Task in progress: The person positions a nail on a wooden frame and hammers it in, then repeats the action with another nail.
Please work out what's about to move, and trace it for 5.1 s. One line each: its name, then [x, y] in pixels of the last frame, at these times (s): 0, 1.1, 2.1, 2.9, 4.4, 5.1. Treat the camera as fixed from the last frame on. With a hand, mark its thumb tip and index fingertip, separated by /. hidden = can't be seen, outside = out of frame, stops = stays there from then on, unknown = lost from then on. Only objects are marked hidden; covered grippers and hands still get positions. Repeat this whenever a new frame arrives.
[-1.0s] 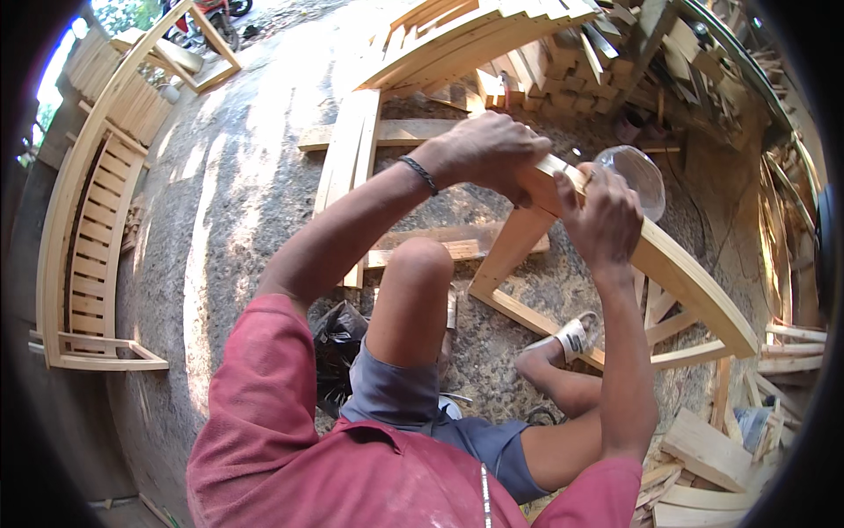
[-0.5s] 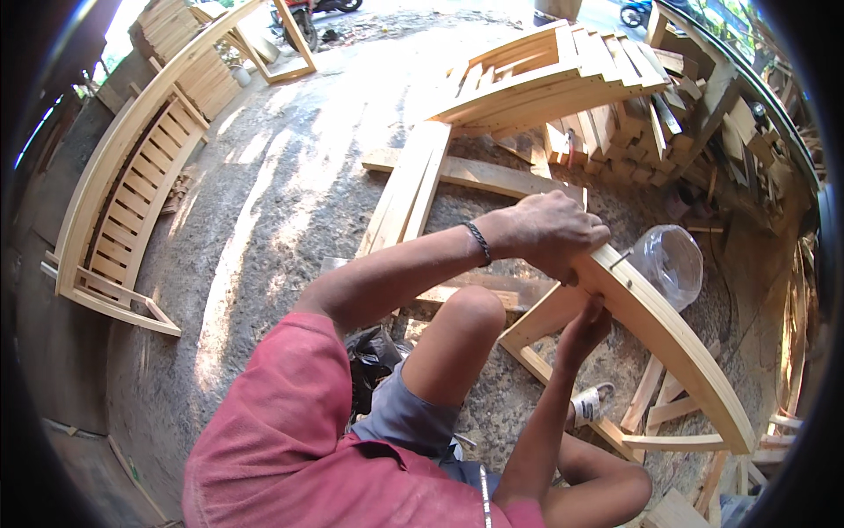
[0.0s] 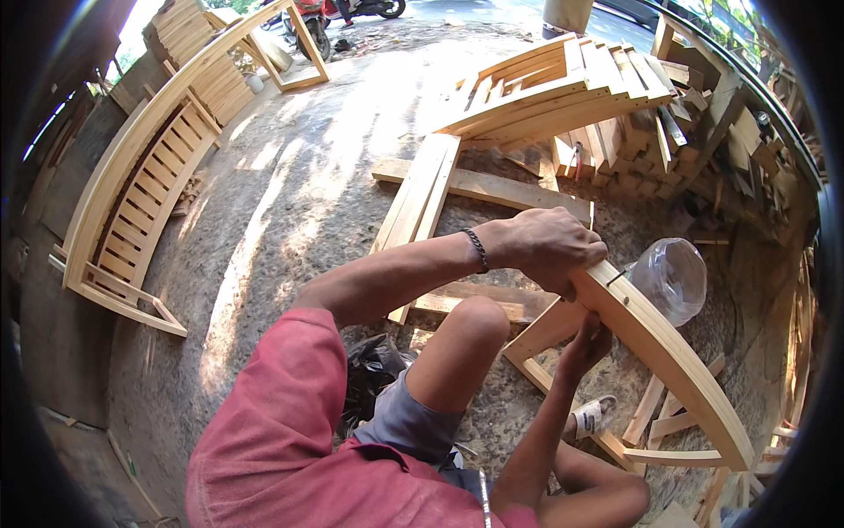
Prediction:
curved wooden frame: [646, 337] [648, 356] [651, 358] [659, 355] [665, 357] [676, 368]
long metal nail: [625, 301] [625, 301] [625, 301] [625, 301] [625, 301] [639, 278]
left hand: [568, 290]/[579, 257] [561, 301]/[573, 265] [559, 304]/[575, 263] [566, 296]/[574, 256] stops
right hand: [595, 313]/[593, 303] [582, 322]/[583, 312] [579, 320]/[577, 314] [576, 320]/[582, 307] [576, 333]/[587, 318] [620, 299]/[623, 300]

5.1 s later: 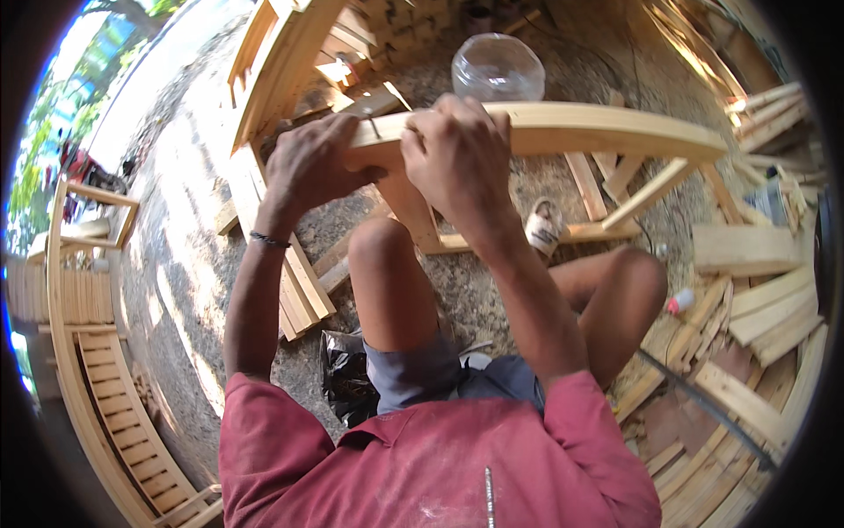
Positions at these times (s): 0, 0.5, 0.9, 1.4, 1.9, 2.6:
curved wooden frame: [541, 129] [543, 130] [548, 127] [521, 104] [541, 86] [547, 74]
long metal nail: [398, 101] [390, 79] [501, 153] hidden hidden hidden
left hand: [381, 169]/[356, 119] [382, 171]/[356, 127] [380, 168]/[356, 120] [375, 140]/[356, 96] [385, 118]/[365, 83] [373, 110]/[356, 79]
right hand: [413, 129]/[418, 127] [400, 82]/[402, 76] [500, 109]/[474, 116] [469, 223]/[469, 221] [563, 193]/[562, 194] [467, 243]/[466, 242]

